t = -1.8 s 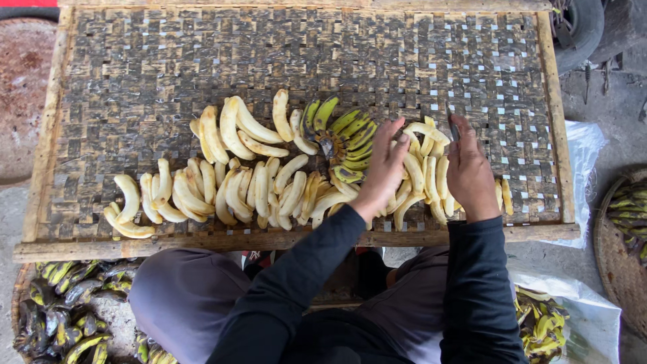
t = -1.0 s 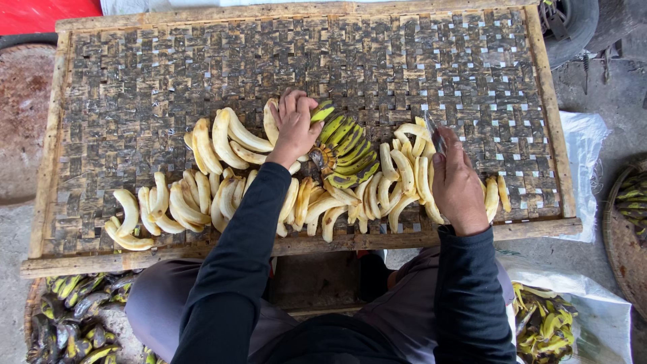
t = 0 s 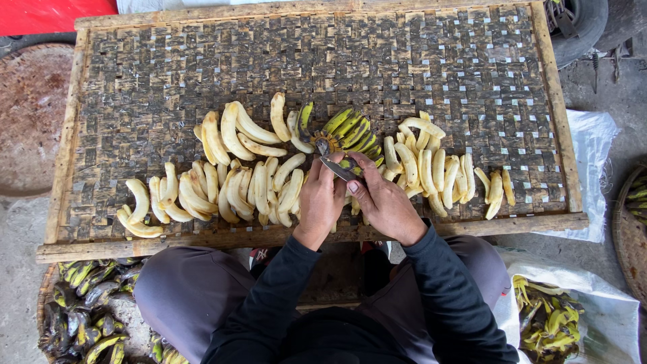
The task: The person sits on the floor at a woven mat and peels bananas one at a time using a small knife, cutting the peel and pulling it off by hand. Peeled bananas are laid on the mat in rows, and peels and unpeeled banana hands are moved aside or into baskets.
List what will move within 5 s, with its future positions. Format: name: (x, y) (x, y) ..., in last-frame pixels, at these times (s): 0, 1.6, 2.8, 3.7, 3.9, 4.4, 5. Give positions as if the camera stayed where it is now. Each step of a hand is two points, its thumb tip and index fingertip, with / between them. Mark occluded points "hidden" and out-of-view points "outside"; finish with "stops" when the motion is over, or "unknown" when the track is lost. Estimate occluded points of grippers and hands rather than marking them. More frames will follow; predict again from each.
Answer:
small knife: (339, 170) (361, 163) hidden (327, 229) (326, 224) (330, 206) (338, 185)
small banana: (343, 165) (340, 183) (320, 177) (318, 191) (318, 191) (339, 199) (354, 211)
left hand: (343, 176)/(338, 152) (321, 175)/(344, 162) (307, 158)/(314, 151) (297, 171)/(307, 159) (298, 173)/(308, 160) (326, 172)/(339, 170) (345, 177)/(359, 177)
right hand: (352, 183)/(355, 154) (352, 177)/(356, 169) (635, 292)/outside (341, 241)/(342, 209) (339, 235)/(338, 208) (349, 219)/(350, 196) (360, 204)/(359, 183)

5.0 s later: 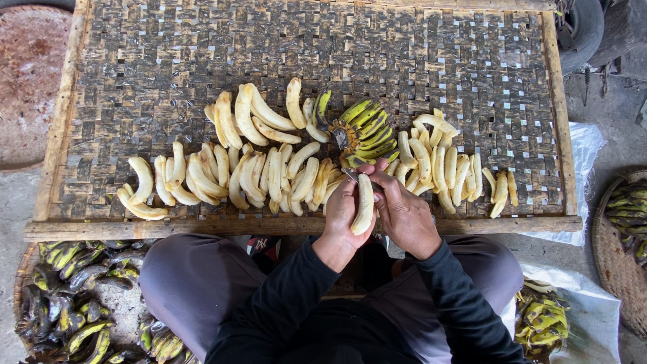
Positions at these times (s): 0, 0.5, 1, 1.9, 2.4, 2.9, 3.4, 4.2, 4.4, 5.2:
small knife: (351, 176) (411, 160) (441, 128) (450, 110) (344, 137) (343, 122) (380, 123) (346, 135) (355, 128) (425, 123)
small banana: (364, 203) (403, 183) (436, 144) hidden hidden hidden hidden hidden hidden hidden
small banana: (321, 108) (321, 108) (317, 105) (291, 111) (350, 124) (355, 119) (310, 117) (327, 134) (328, 141) (290, 131)
left hand: (354, 170)/(369, 170) (379, 143)/(388, 128) (327, 115)/(302, 102) (294, 96)/(280, 83) (342, 135)/(347, 104) (342, 136)/(342, 109) (311, 112)/(304, 91) (308, 122)/(326, 116) (311, 128)/(313, 118) (277, 122)/(285, 119)
right hand: (371, 196)/(373, 176) (396, 169)/(395, 153) (430, 146)/(455, 127) (433, 123)/(448, 105) (356, 147)/(368, 111) (351, 136)/(370, 112) (386, 120)/(381, 124) (339, 137)/(347, 128) (343, 138)/(346, 136) (403, 124)/(396, 124)

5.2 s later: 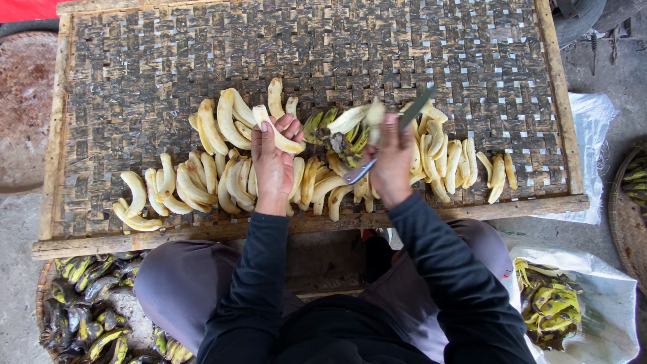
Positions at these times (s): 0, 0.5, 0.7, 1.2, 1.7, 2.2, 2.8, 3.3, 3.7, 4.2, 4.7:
small knife: (412, 111) hidden hidden hidden (324, 208) (325, 193) (338, 168) (421, 132) (448, 130) (417, 129) (405, 125)
small banana: (277, 132) (288, 140) (280, 139) (300, 153) (311, 168) (330, 177) (352, 192) (389, 186) (407, 152) (407, 152) hidden
bunch of green bananas: (342, 136) (342, 136) (342, 136) (342, 136) (342, 136) (342, 136) (342, 136) (342, 136) (341, 135) (344, 128) (339, 94)
banana peel: (359, 119) (621, 239) (559, 296) hidden hidden hidden hidden hidden hidden hidden hidden
left hand: (263, 125)/(273, 121) (280, 125)/(289, 124) (268, 122)/(276, 111) (276, 135)/(289, 121) (288, 148)/(299, 135) (309, 149)/(323, 144) (344, 159)/(354, 158) (382, 156)/(380, 151) (361, 180)/(367, 140) (338, 150)/(344, 131) (326, 71)/(308, 69)
right hand: (390, 115)/(384, 115) (645, 250)/(640, 249) (563, 286)/(580, 307) (619, 258)/(619, 248) (337, 219)/(334, 184) (346, 205)/(346, 178) (362, 183)/(361, 161) (428, 160)/(425, 124) (449, 151)/(459, 121) (421, 148)/(428, 121) (408, 145)/(412, 124)

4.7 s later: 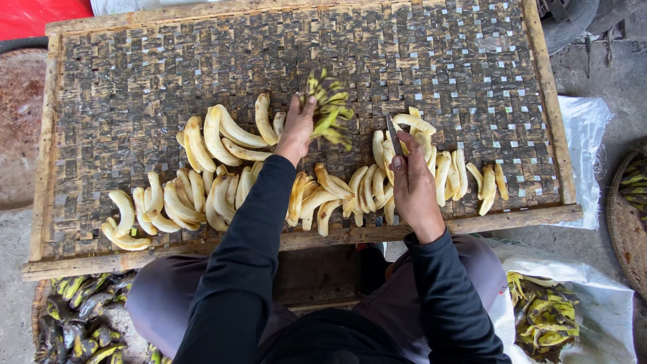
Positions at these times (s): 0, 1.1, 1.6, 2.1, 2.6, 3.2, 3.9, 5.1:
small knife: (394, 138) (390, 111) (369, 122) (439, 118) hidden hidden (344, 185) (336, 157)
bunch of green bananas: (327, 108) (333, 128) (310, 115) (405, 133) (602, 302) hidden hidden hidden
small banana: hidden hidden hidden (330, 165) (330, 165) (333, 164) (299, 165) (314, 185)
left hand: (315, 84)/(298, 81) (333, 125)/(338, 124) (303, 96)/(316, 86) (368, 119)/(407, 110) (323, 161)/(320, 139) (325, 170)/(323, 155) (288, 135)/(295, 134) (317, 171)/(326, 152)
right hand: (398, 157)/(402, 136) (360, 140)/(390, 108) (348, 125)/(351, 125) (389, 145)/(404, 117) (580, 278)/(617, 290) (557, 278)/(606, 304) (368, 204)/(366, 169) (348, 172)/(347, 162)

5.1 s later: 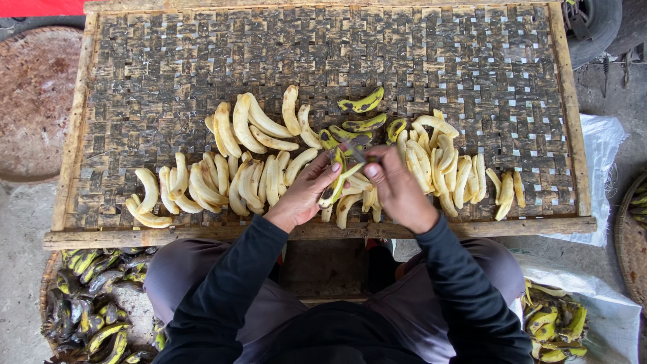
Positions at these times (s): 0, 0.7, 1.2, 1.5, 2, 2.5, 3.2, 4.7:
small knife: (357, 153) (353, 160) (351, 165) (349, 168) (352, 158) (364, 156) (380, 153) hidden
small banana: (335, 177) (349, 187) (342, 177) (337, 163) (332, 167) (339, 166) (346, 189) (331, 178)
left hand: (337, 165)/(346, 147) (346, 176)/(353, 169) (332, 163)/(333, 148) (336, 168)/(330, 151) (325, 165)/(316, 148) (337, 176)/(325, 147) (338, 180)/(341, 161) (322, 157)/(332, 154)
right hand: (369, 168)/(368, 159) (632, 263)/(631, 256) (615, 267)/(637, 262) (351, 181)/(359, 161) (347, 171)/(346, 159) (345, 176)/(352, 157) (358, 167)/(355, 166) (625, 281)/(633, 293)

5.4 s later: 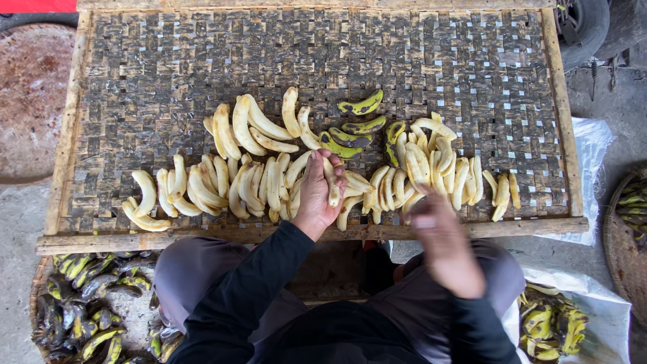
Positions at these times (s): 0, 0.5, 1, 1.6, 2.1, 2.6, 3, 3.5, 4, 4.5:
small knife: hidden (332, 205) (331, 182) (330, 169) (388, 168) (497, 133) (436, 150) (345, 177) (343, 168) (340, 184)
small banana: (331, 181) (328, 177) (342, 192) (345, 195) (373, 172) (484, 141) (464, 151) (471, 147) stops
small banana: (393, 141) (393, 141) (393, 141) (393, 141) (393, 141) (398, 137) (401, 135) (325, 127) (314, 153) (350, 163)
left hand: (314, 153)/(325, 155) (313, 151)/(324, 152) (327, 159)/(338, 165) (334, 166)/(340, 169) (349, 162)/(369, 155) (405, 128)/(395, 116) (400, 140)/(392, 126) (324, 128)/(319, 123) (325, 150)/(311, 149) (345, 160)/(352, 144)
right hand: (419, 217)/(417, 190) (342, 217)/(342, 188) (350, 203)/(351, 177) (354, 194)/(349, 168) (373, 182)/(381, 155) (468, 134)/(476, 131) (463, 132)/(486, 125) (356, 187)/(361, 155) (353, 180)/(359, 154) (358, 193)/(357, 182)

